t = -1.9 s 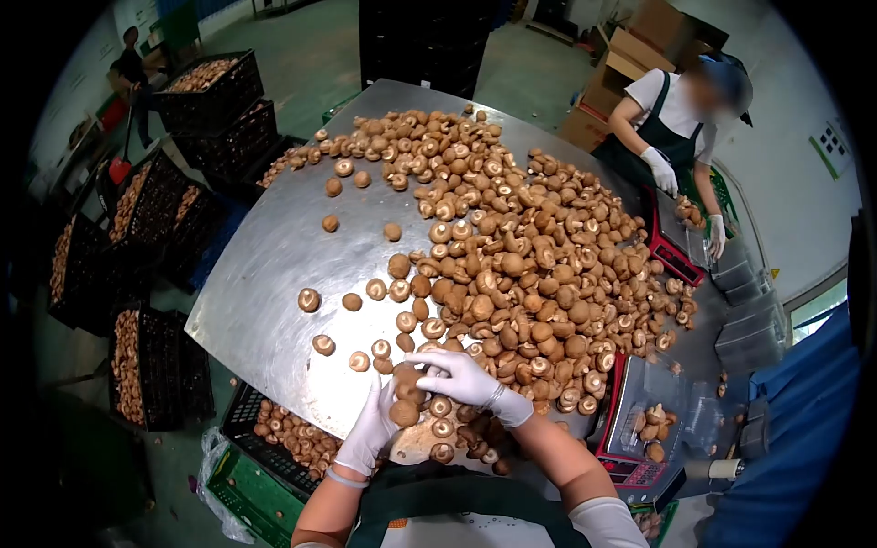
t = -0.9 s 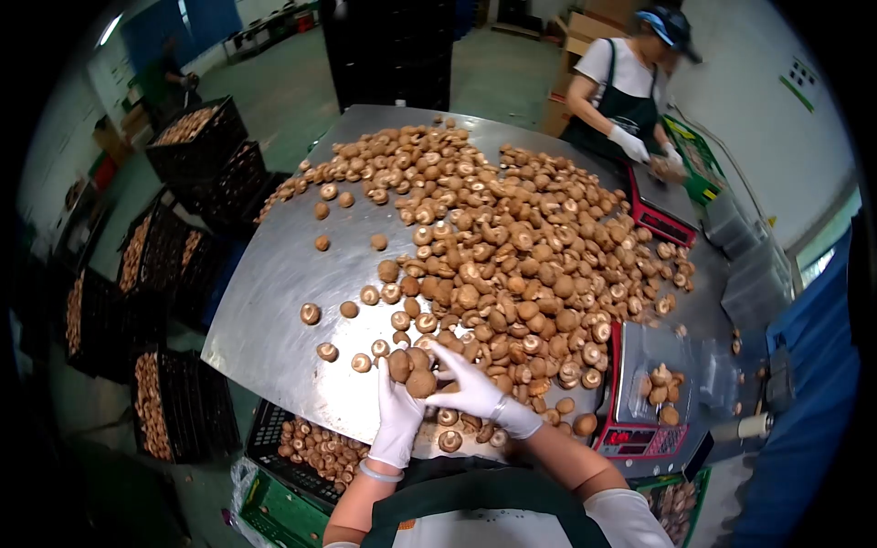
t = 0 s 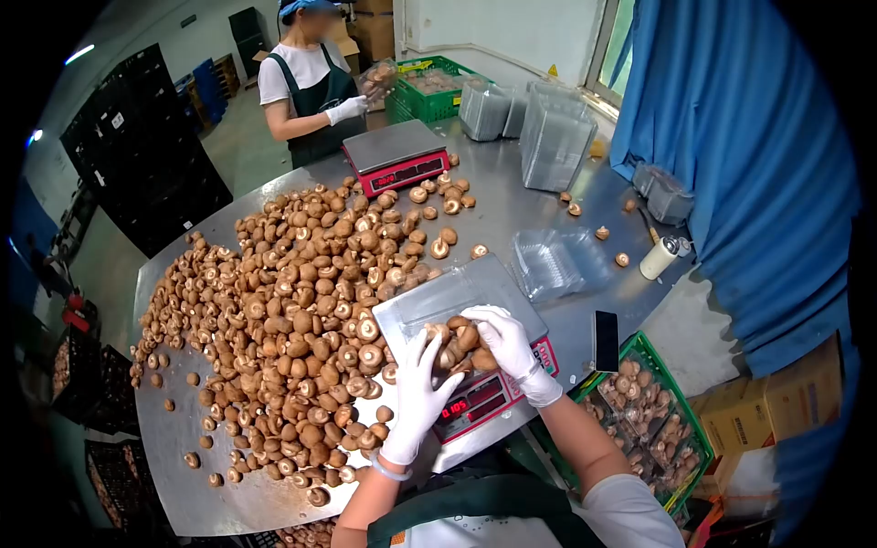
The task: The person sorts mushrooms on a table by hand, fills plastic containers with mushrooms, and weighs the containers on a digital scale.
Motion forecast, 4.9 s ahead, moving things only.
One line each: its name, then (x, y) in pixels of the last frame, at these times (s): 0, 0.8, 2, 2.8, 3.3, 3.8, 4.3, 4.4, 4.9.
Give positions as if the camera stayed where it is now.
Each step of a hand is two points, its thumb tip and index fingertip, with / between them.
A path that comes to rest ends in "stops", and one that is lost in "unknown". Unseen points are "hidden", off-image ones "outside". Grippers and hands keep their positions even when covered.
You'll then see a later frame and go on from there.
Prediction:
clear plastic clamshell container: (452, 329) (452, 329) (452, 329) (452, 329) (443, 334) (440, 326) (432, 348) (447, 340) (582, 422)
handful of brown mushrooms: (462, 344) (451, 352) (454, 352) (454, 352) (454, 352) (455, 351) (434, 348) (454, 341) (580, 424)
left hand: (455, 377)/(434, 339) (454, 377)/(446, 368) (291, 483)/(271, 481) (411, 353)/(402, 337) (414, 396)/(403, 381) (430, 396)/(414, 377) (432, 397)/(424, 391) (447, 389)/(439, 383) (544, 412)/(551, 401)
right hand: (478, 324)/(471, 312) (475, 343)/(464, 334) (493, 331)/(484, 307) (524, 344)/(521, 323) (469, 280)/(469, 258) (476, 271)/(465, 261) (501, 346)/(497, 355) (519, 344)/(516, 352) (633, 408)/(627, 409)

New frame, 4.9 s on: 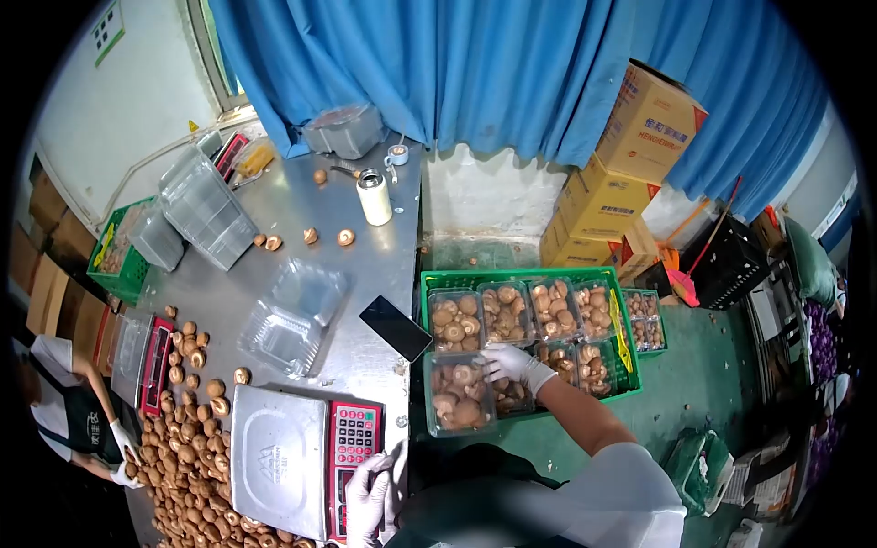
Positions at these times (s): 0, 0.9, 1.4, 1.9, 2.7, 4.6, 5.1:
clear plastic clamshell container: (293, 316) (280, 328) (235, 386) (262, 491) outside stops
left hand: (388, 475)/(384, 460) outside outside outside outside outside unknown
right hand: (481, 348)/(478, 352) (290, 364)/(298, 354) (253, 390)/(263, 392) (289, 490)/(270, 492) outside outside unknown

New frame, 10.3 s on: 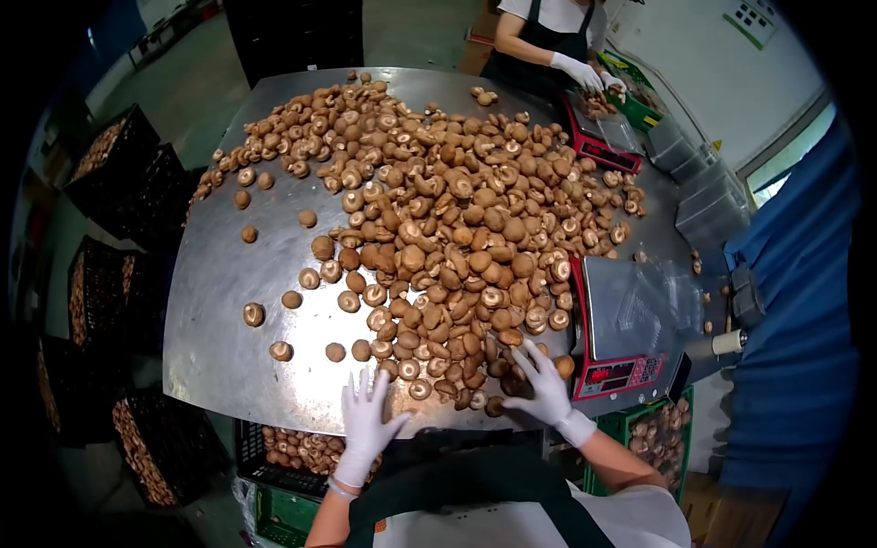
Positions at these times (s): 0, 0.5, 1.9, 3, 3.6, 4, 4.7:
left hand: (410, 415)/(385, 372) (455, 411)/(439, 366) (347, 372)/(319, 354) (429, 395)/(408, 362) (419, 408)/(405, 384) (463, 385)/(462, 358) (364, 379)/(383, 374)
right hand: (499, 404)/(508, 352) (474, 384)/(471, 354) (472, 265)/(485, 227) (436, 386)/(423, 364) (518, 326)/(517, 317) (476, 356)/(471, 340) (484, 357)/(483, 342)

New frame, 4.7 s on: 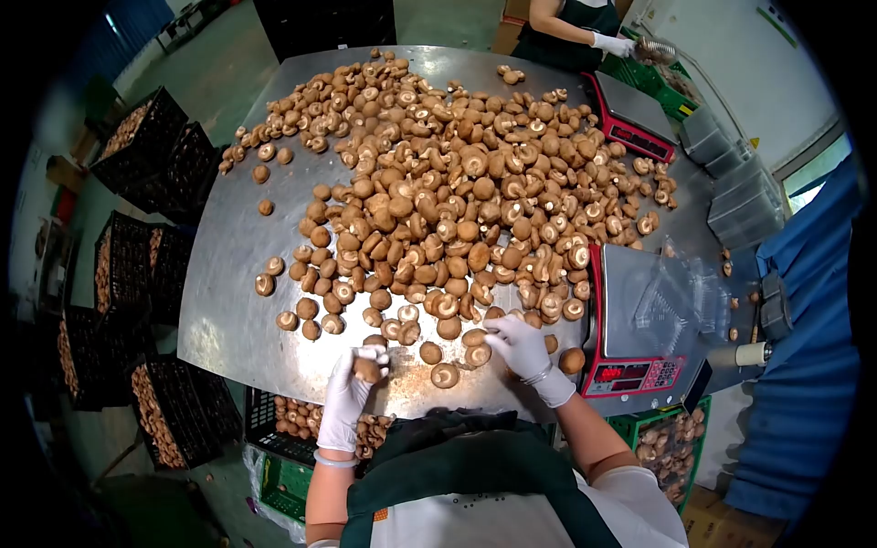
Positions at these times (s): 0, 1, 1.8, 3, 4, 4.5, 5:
handful of brown mushrooms: (367, 367) (424, 385) (385, 401) (669, 321) stops
brown mushroom with pale underside: hidden hidden (533, 365) (533, 365) (483, 386) hidden hidden
large brown mushroom: (571, 360) (571, 360) (571, 360) (571, 360) (538, 366) (569, 344) (667, 302)
left hand: (356, 353)/(377, 349) (405, 370)/(427, 363) (356, 381)/(395, 374) (672, 321)/(675, 301) (467, 393)/(473, 365) (294, 439)/(291, 430) (388, 355)/(362, 337)
right hand: (485, 341)/(486, 326) (451, 374)/(440, 351) (457, 337)/(446, 323) (678, 330)/(688, 308) (544, 357)/(526, 353) (577, 327)/(564, 321) (665, 308)/(673, 287)

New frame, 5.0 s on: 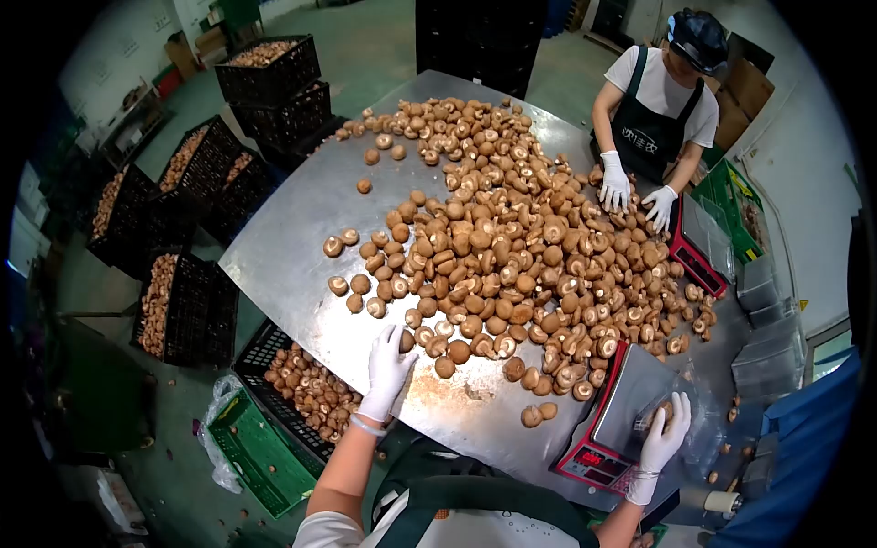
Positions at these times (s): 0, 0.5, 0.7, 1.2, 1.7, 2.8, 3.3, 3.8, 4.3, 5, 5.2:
round brown mushroom: (404, 341) (386, 355) (357, 362) hidden hidden hidden hidden hidden hidden hidden hidden
small brown mushroom: hidden hidden hidden (344, 303) (352, 282) hidden hidden hidden hidden hidden hidden
left hand: (412, 355)/(399, 329) (364, 349)/(399, 343) (333, 354)/(363, 349) (276, 371)/(263, 360) (362, 290)/(350, 273) (386, 321)/(374, 296) (380, 350)/(371, 316) (360, 321)/(350, 297) (358, 267)/(355, 258) (338, 277)/(340, 269) (338, 270)/(339, 262)
right hand: (662, 414)/(676, 397) (514, 397)/(516, 378) (455, 395)/(455, 377) (440, 385)/(442, 370) (412, 356)/(411, 342) (380, 309)/(380, 280) (398, 284)/(399, 267) (413, 295)/(415, 294) (402, 278)/(401, 258) (390, 256)/(385, 238) (406, 262)/(398, 249)

